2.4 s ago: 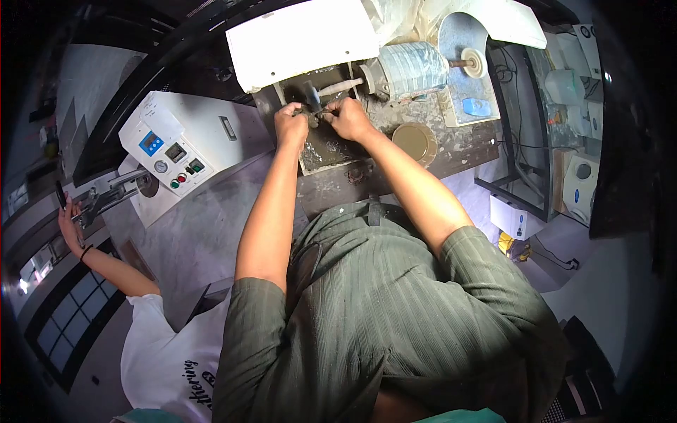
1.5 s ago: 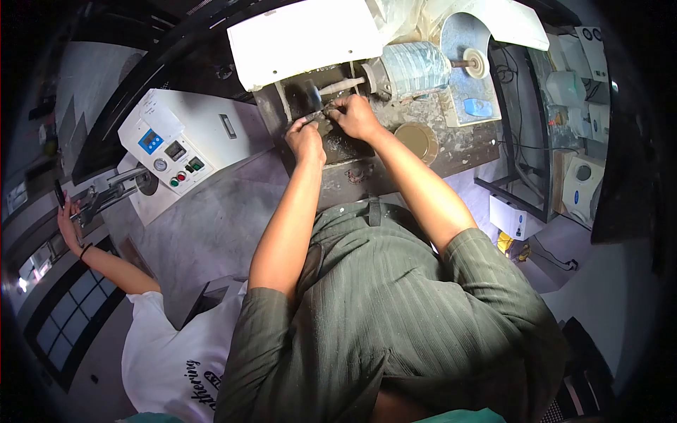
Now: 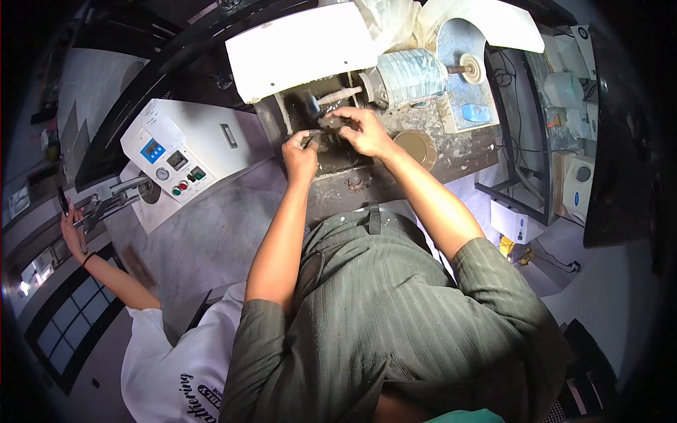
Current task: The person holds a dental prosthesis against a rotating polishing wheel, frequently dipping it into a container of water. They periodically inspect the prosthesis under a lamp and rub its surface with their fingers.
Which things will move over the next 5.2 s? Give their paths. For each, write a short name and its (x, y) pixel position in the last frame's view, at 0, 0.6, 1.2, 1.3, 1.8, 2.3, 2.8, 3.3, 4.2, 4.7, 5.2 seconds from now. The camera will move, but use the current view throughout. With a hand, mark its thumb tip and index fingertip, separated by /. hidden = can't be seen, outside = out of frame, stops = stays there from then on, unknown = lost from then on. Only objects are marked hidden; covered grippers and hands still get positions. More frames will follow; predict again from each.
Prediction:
slurry-coated dental prosthesis: (311, 141) (317, 126) (316, 128) (317, 128) (312, 156) (318, 154) (316, 153) (318, 155) (315, 152) (313, 151) (318, 126)
left hand: (315, 144)/(316, 133) (313, 130)/(308, 122) (312, 129)/(307, 120) (313, 131)/(308, 123) (312, 157)/(309, 146) (312, 155)/(309, 145) (312, 155)/(309, 146) (315, 155)/(312, 149) (315, 152)/(311, 144) (312, 150)/(308, 142) (315, 127)/(311, 120)
right hand: (340, 131)/(329, 119) (331, 121)/(329, 114) (332, 122)/(328, 114) (332, 123)/(328, 116) (344, 161)/(337, 134) (331, 146)/(343, 139) (338, 118)/(330, 123) (343, 160)/(335, 123) (335, 156)/(312, 120) (343, 149)/(337, 135) (333, 121)/(333, 115)

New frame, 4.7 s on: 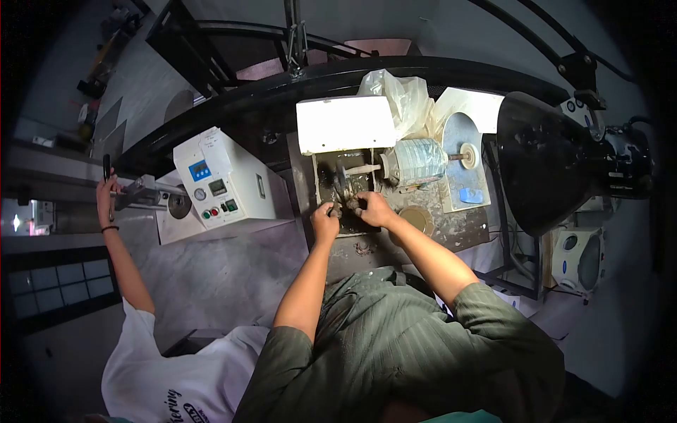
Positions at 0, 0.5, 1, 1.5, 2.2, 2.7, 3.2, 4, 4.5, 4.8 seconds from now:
slurry-coated dental prosthesis: (334, 211) (342, 192) (341, 193) (341, 193) (341, 195) (336, 197) (340, 195) (329, 195) (333, 199) (341, 194)
left hand: (333, 211)/(331, 204) (338, 193)/(336, 187) (337, 194)/(334, 186) (337, 196)/(334, 189) (337, 197)/(335, 188) (332, 199)/(333, 192) (337, 195)/(337, 187) (329, 196)/(326, 188) (337, 202)/(336, 195) (338, 197)/(336, 190)
right hand: (359, 213)/(355, 201) (355, 189)/(355, 185) (353, 189)/(351, 184) (355, 188)/(351, 185) (353, 190)/(352, 185) (355, 197)/(356, 190) (355, 193)/(352, 185) (352, 207)/(349, 195) (356, 197)/(352, 185) (355, 193)/(352, 186)

